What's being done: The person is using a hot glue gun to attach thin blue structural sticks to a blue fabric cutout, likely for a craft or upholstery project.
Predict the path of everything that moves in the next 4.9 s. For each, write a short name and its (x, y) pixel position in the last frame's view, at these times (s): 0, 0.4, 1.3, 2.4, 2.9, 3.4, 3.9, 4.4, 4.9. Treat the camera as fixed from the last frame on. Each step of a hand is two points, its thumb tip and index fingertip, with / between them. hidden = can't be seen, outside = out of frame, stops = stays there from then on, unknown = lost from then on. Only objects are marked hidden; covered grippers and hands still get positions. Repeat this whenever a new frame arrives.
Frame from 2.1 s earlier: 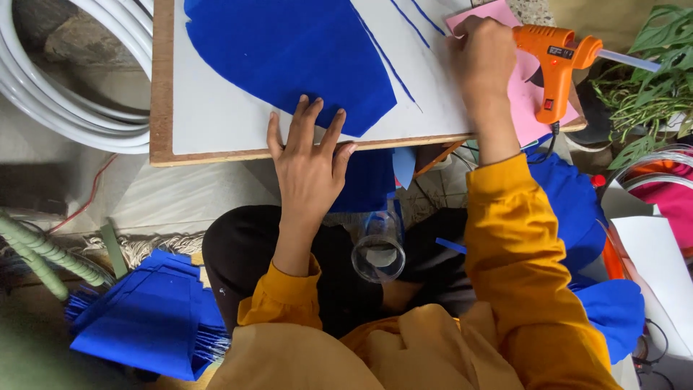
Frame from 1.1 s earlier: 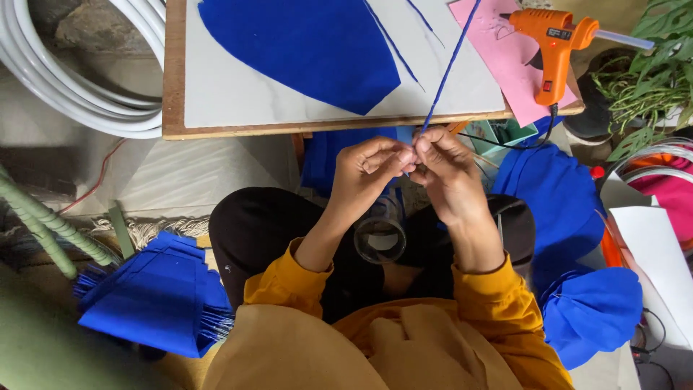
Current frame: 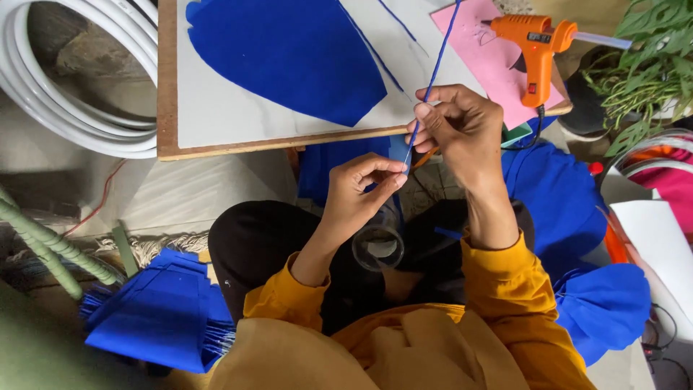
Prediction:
blue-wrapped wire stick: (440, 60) (437, 67) (451, 30) (402, 103) (365, 108) (373, 103) (380, 99) (373, 65) (374, 61)
orange hot glue gun: (537, 42) (537, 42) (537, 42) (537, 42) (537, 42) (537, 42) (537, 42) (556, 51) (509, 130)
left hand: (404, 175)/(407, 165) (398, 170)/(401, 161) (399, 168)/(403, 162) (379, 154)/(371, 143) (367, 162)/(361, 146) (358, 157)/(351, 144) (376, 160)/(373, 147) (367, 162)/(367, 148) (368, 162)/(365, 147)
right hand: (421, 101)/(420, 96) (420, 100)/(421, 96) (423, 96)/(426, 92) (442, 81)/(432, 74) (389, 103)/(400, 64) (505, 216)/(500, 204) (535, 114)/(553, 95) (542, 54)/(553, 49) (491, 149)/(509, 117)

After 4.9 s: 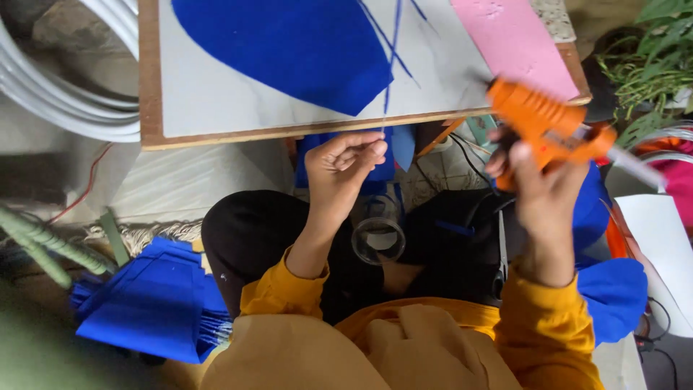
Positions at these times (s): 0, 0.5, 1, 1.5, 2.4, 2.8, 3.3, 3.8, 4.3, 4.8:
blue-wrapped wire stick: (395, 38) (413, 40) (417, 40) (421, 32) (439, 7) (440, 9) (432, 19) (439, 16) (443, 22) (436, 22)
orange hot glue gun: (544, 122) (475, 173) (472, 175) (476, 172) (475, 181) (476, 183) (477, 181) (477, 182) stops
left hand: (382, 151)/(379, 134) (390, 151)/(387, 140) (389, 151)/(389, 143) (388, 151)/(390, 142) (390, 147)/(393, 139) (390, 149)/(394, 142) (385, 150)/(392, 144) stops
right hand: (517, 142)/(539, 107) (454, 180)/(477, 169) (454, 183)/(477, 174) (457, 182)/(484, 172) (457, 190)/(486, 181) (456, 191)/(485, 184) (457, 189)/(486, 180) (458, 191)/(487, 180) (456, 195)/(485, 184) (456, 195)/(485, 187)

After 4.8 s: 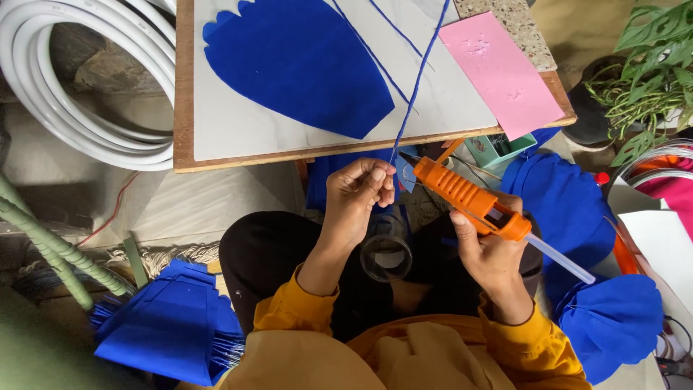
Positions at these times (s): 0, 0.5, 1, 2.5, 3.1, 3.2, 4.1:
blue-wrapped wire stick: (426, 60) (425, 57) (420, 50) (434, 60) (424, 55) (425, 53) (442, 56)

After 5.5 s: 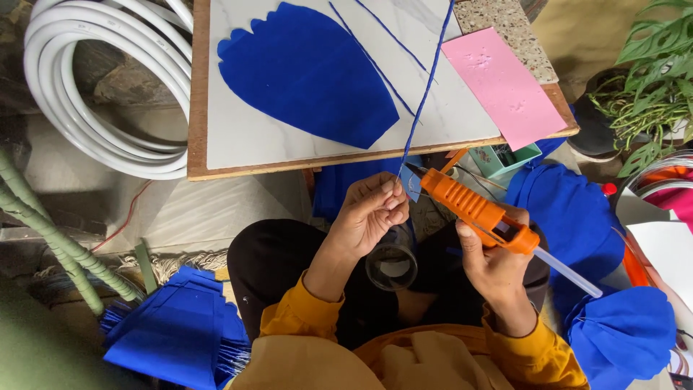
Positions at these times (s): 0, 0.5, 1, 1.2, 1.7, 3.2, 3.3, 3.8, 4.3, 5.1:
blue-wrapped wire stick: (434, 70) (437, 73) (440, 72) (445, 73) (443, 74) (384, 78) (374, 86) (380, 172) (415, 141) (455, 101)
orange hot glue gun: (479, 212) (476, 214) (482, 214) (479, 218) (484, 217) (526, 63) (529, 65) hidden hidden (536, 82)
small blue fabric strip: (456, 251) (456, 251) (456, 251) (456, 251) (456, 251) (456, 251) (456, 251) (456, 251) (451, 224) (432, 163)
left hand: (389, 186)/(397, 191) (389, 188)/(397, 193) (391, 189)/(398, 195) (393, 190)/(400, 196) (393, 190)/(401, 197) (376, 179)/(378, 177) (373, 174)/(375, 173) (380, 180)/(379, 175) (400, 184)/(399, 174) (408, 189)/(401, 157)
right hand: (462, 221)/(487, 217) (462, 222)/(487, 217) (465, 222)/(490, 216) (463, 226)/(488, 220) (466, 227)/(490, 220) (518, 81)/(531, 74) (516, 94)/(527, 96) (477, 238)/(471, 232) (446, 230)/(445, 225) (433, 157)/(442, 134)

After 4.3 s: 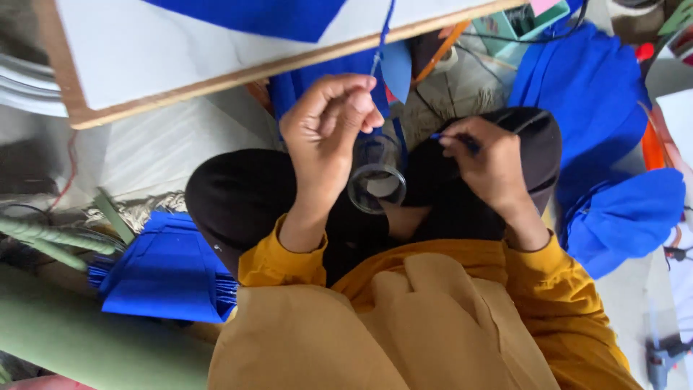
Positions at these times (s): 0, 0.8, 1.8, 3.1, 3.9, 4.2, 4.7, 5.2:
blue-wrapped wire stick: (387, 24) outside outside outside outside outside outside outside
small blue fabric strip: (453, 139) (408, 59) (398, 69) (414, 90) (375, 127) (373, 131) (378, 135) (383, 133)
left hand: (370, 99)/(369, 83) (383, 104)/(369, 54) (384, 108)/(385, 68) (386, 102)/(388, 66) (366, 96)/(369, 83) (375, 101)/(375, 86) (381, 105)/(383, 89) (385, 105)/(390, 92)
right hand: (447, 145)/(446, 139) (416, 48)/(429, 4) (411, 69)/(434, 11) (415, 85)/outside (395, 108)/(375, 106) (381, 126)/(376, 129) (391, 139)/(386, 138) (394, 135)/(386, 139)

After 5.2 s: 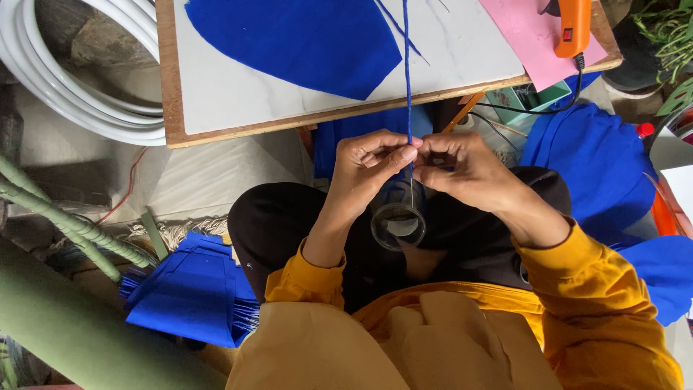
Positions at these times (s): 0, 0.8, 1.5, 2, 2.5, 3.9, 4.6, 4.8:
blue-wrapped wire stick: (408, 70) (406, 70) (417, 69) (410, 68) (418, 71) (397, 63) (390, 66) (381, 68)
small blue fabric strip: (412, 171) (407, 173) (416, 173) (406, 169) (408, 171) (414, 161) (437, 156) (440, 158)
right hand: (418, 175)/(411, 177) (414, 173)/(411, 172) (418, 174)/(415, 178) (417, 170)/(406, 165) (415, 174)/(409, 170) (416, 165)/(415, 163) (422, 162)/(422, 159) (423, 159)/(422, 156)

